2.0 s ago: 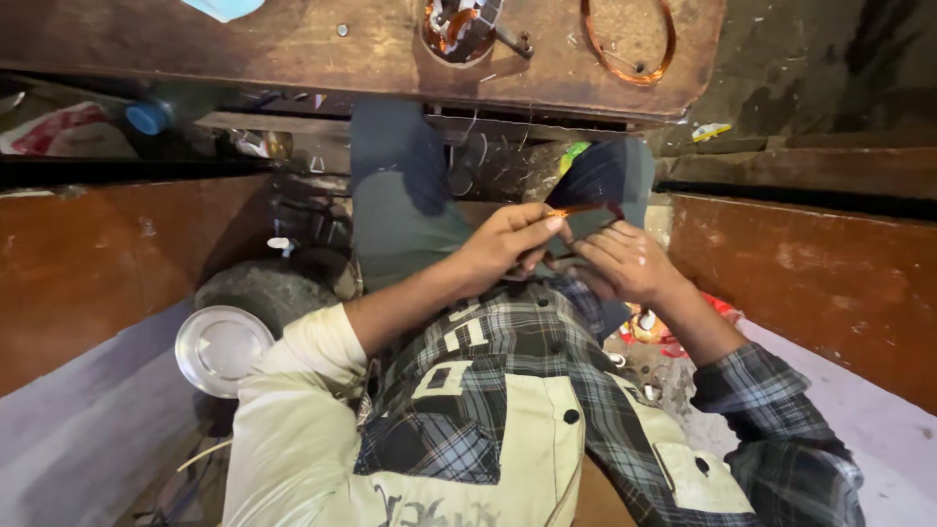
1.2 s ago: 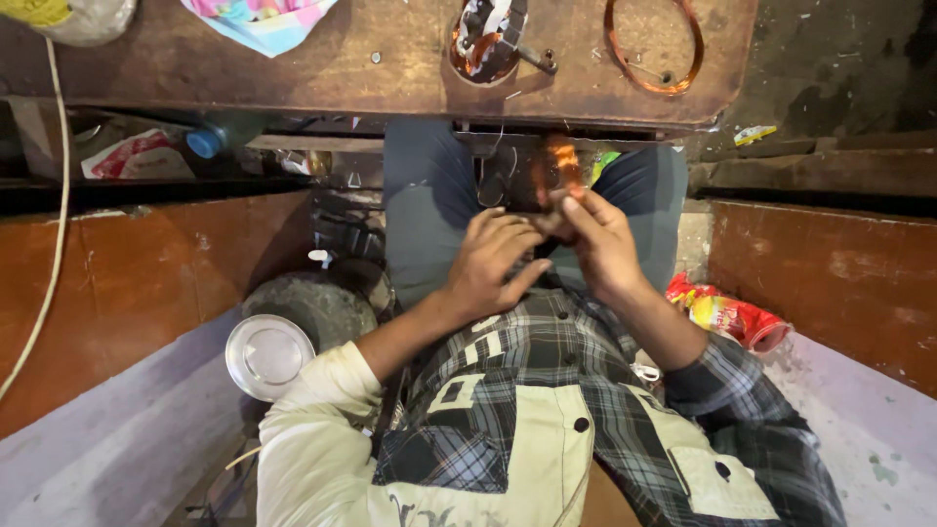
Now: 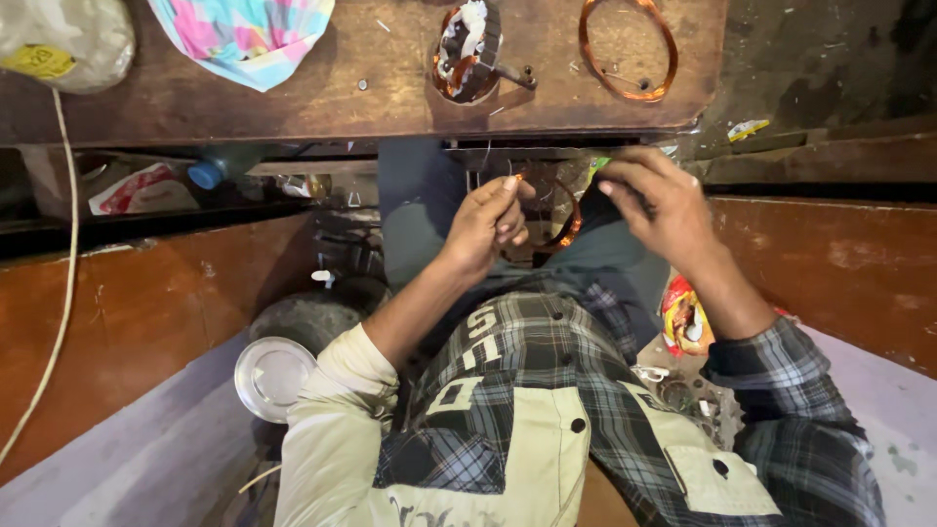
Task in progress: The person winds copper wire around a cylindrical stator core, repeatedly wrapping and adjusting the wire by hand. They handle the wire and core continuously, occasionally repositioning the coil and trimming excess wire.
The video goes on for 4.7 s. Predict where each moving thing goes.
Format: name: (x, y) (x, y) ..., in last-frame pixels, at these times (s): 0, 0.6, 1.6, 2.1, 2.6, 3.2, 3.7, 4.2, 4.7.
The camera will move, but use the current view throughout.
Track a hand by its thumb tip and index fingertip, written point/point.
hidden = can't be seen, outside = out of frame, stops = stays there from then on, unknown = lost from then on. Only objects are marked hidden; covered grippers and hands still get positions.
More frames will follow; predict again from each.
copper wire coil: (545, 214) (542, 204) (514, 161) (564, 91) (560, 88) (510, 163) (515, 190) (513, 177) (502, 183)
stator core with shaft and white insulation: (467, 50) (467, 50) (467, 50) (478, 21) (487, 24) (475, 17) stops
left hand: (510, 179)/(529, 197) (492, 173)/(512, 191) (494, 132)/(494, 163) (494, 60)/outside (489, 78)/outside (486, 135)/(504, 158) (484, 158)/(494, 184) (457, 153)/(470, 180) (464, 162)/(473, 193)
right hand: (601, 191)/(604, 165) (760, 76)/(780, 57) (511, 129)/(508, 98) (566, 39)/(563, 17) (555, 35)/(554, 17) (522, 131)/(507, 119) (492, 100)/(489, 66) (494, 225)/(503, 178) (513, 162)/(517, 139)

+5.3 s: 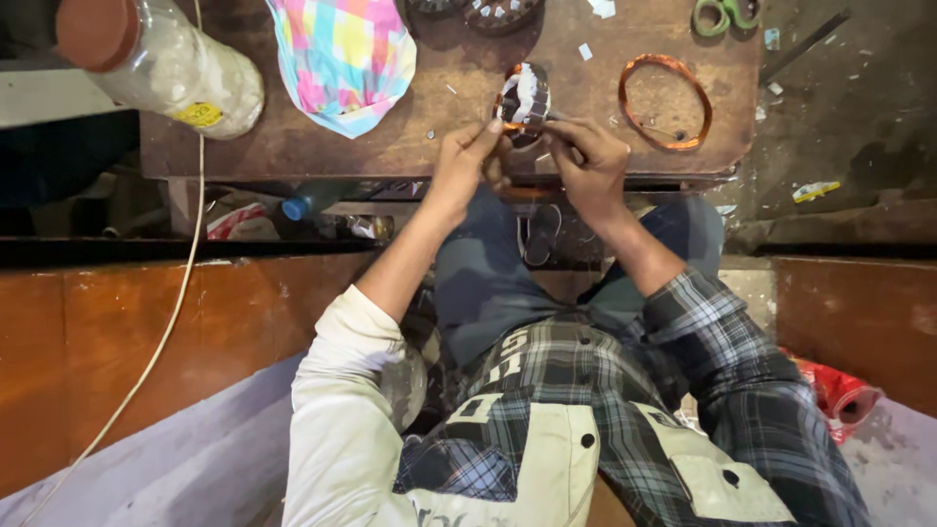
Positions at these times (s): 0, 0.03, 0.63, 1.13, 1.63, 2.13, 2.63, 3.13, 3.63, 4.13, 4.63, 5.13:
copper wire coil: (527, 158) (528, 155) (524, 149) (515, 149) (512, 145) (511, 153) (536, 125) (542, 105) (566, 127) (567, 133) (561, 136) (577, 147)
left hand: (502, 126)/(505, 142) (505, 123)/(505, 133) (510, 133)/(518, 113) (498, 112)/(508, 93) (488, 91)/(493, 82) (518, 111)/(490, 54) (505, 89)/(499, 24) (520, 103)/(530, 71) (529, 96)/(529, 81) (530, 94)/(527, 78) (525, 93)/(522, 83) (524, 116)/(525, 94)
right hand: (550, 138)/(551, 122) (551, 135)/(551, 119) (557, 139)/(558, 122) (554, 126)/(551, 108) (549, 114)/(551, 101) (551, 124)/(551, 114) (550, 146)/(568, 87) (554, 109)/(538, 70) (558, 94)/(555, 82) (559, 98)/(560, 86) (556, 98)/(563, 90) (595, 129)/(589, 127)

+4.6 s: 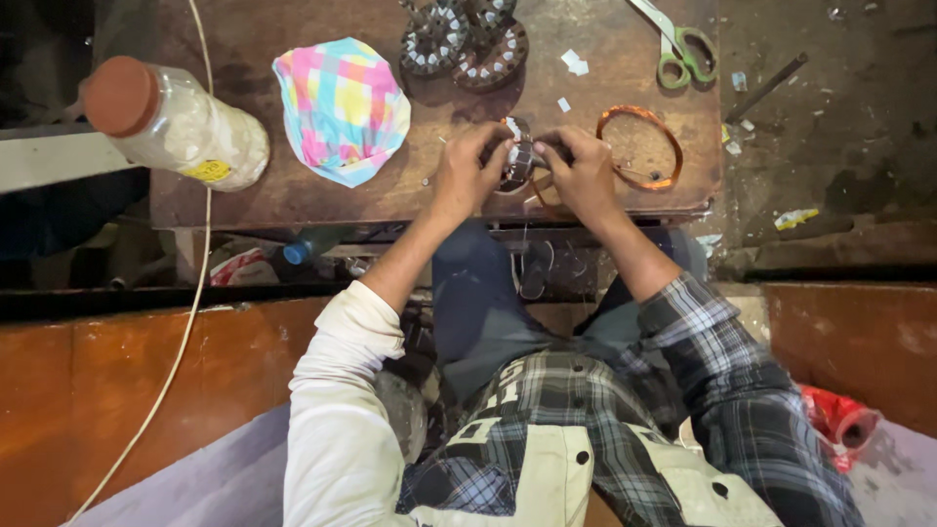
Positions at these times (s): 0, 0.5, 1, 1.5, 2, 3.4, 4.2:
copper wire coil: (545, 179) (560, 187) (560, 184) (557, 195) (555, 191) (565, 183) (565, 183)
left hand: (510, 142)/(506, 133) (510, 162)/(510, 143) (523, 181)/(508, 146) (526, 230)/(526, 214) (536, 209)/(545, 192) (519, 217)/(530, 223) (537, 211)/(533, 185)
right hand: (538, 145)/(544, 138) (576, 171)/(571, 169) (575, 167)/(570, 163) (576, 186)/(571, 181) (590, 182)/(579, 177) (545, 279)/(547, 261) (597, 177)/(600, 191)

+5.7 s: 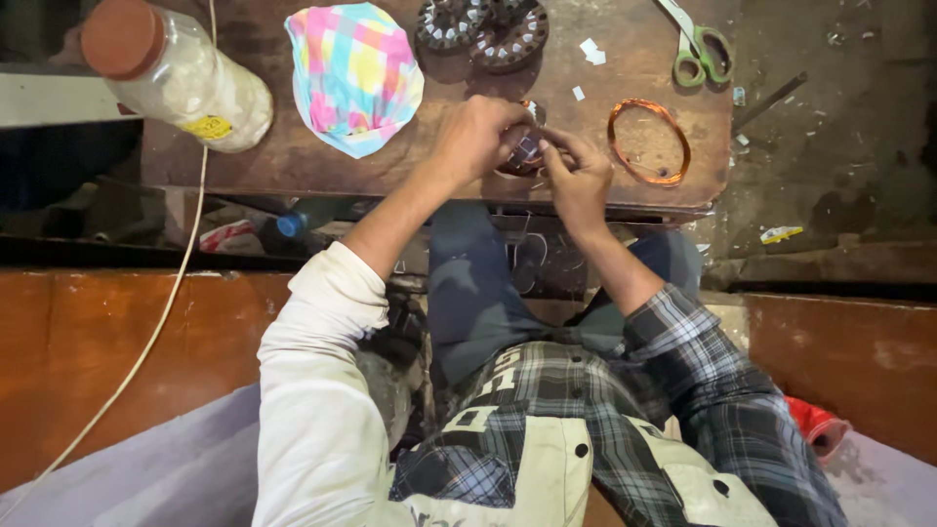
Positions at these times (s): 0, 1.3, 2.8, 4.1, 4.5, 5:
copper wire coil: (524, 152) (506, 168) (500, 171) (504, 169) (497, 164) (506, 150)
left hand: (524, 129)/(529, 119) (495, 130)/(513, 120) (495, 138)/(506, 125) (501, 139)/(501, 128) (507, 137)/(506, 125) (505, 97)/(523, 134)
right hand: (545, 144)/(547, 129) (534, 149)/(537, 144) (526, 154)/(531, 147) (678, 113)/(692, 104) (483, 193)/(516, 138) (494, 187)/(505, 160)

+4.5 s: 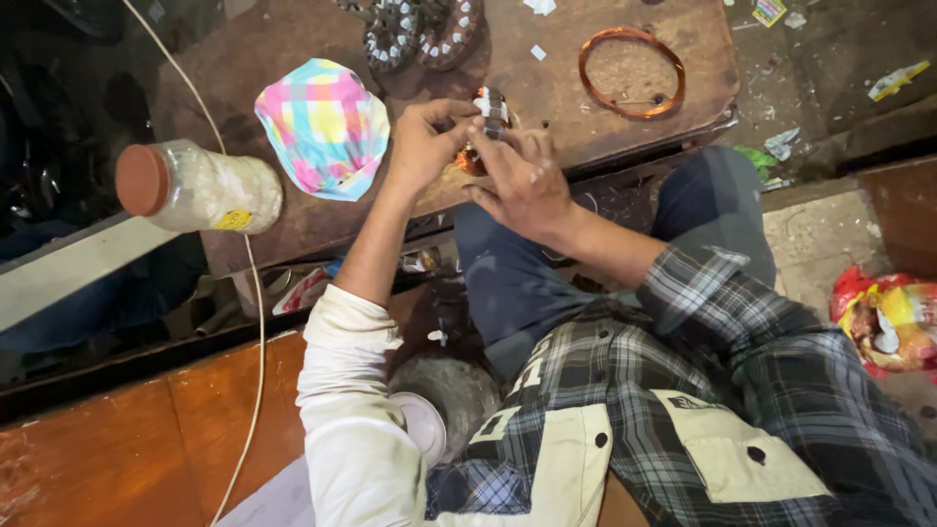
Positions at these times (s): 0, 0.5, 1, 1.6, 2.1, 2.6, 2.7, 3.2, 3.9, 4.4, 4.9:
copper wire coil: (471, 155) (471, 141) (486, 135) (497, 104) (498, 96) (484, 131) (484, 131) (493, 106) (490, 87) (488, 112) (488, 112)
left hand: (479, 121)/(477, 109) (457, 87)/(494, 111) (451, 90)/(497, 73) (472, 100)/(496, 121) (477, 97)/(493, 121) (473, 166)/(492, 109) (475, 160)/(494, 108) (480, 109)/(487, 113) (473, 97)/(478, 91) (441, 141)/(433, 120) (451, 151)/(444, 139)
right hand: (469, 188)/(474, 126) (479, 177)/(479, 148) (510, 146)/(499, 128) (518, 101)/(512, 98) (517, 97)/(512, 91) (499, 156)/(502, 129) (502, 167)/(502, 133) (518, 114)/(516, 113) (514, 89)/(510, 94) (555, 145)/(560, 111) unknown

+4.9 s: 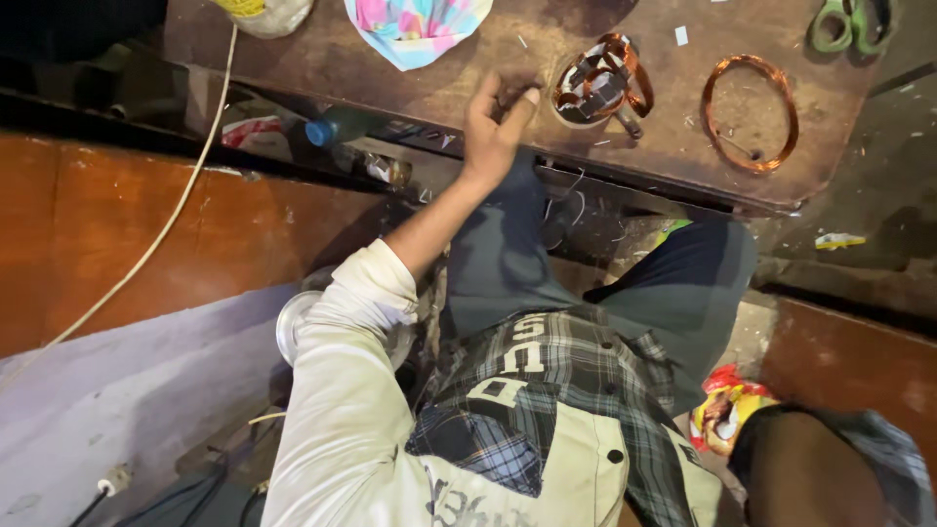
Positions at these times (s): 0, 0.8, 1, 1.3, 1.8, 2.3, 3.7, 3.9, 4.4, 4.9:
copper wire coil: (632, 73) (632, 73) (643, 56) (656, 63) (657, 74) (638, 76) (624, 69) (626, 69) (636, 77) (631, 88)
stator core with shaft and white insulation: (593, 82) (606, 74) (611, 75) (614, 77) (610, 76) (616, 80) (601, 88) (600, 87) (600, 94) (590, 101)
left hand: (534, 89)/(533, 71) (611, 82)/(594, 50) (613, 73)/(608, 49) (607, 73)/(612, 51) (612, 79)/(619, 58) (627, 85)/(642, 18) (606, 58)/(623, 44) (605, 64)/(618, 69) (621, 78)/(627, 75) (591, 105)/(604, 74)

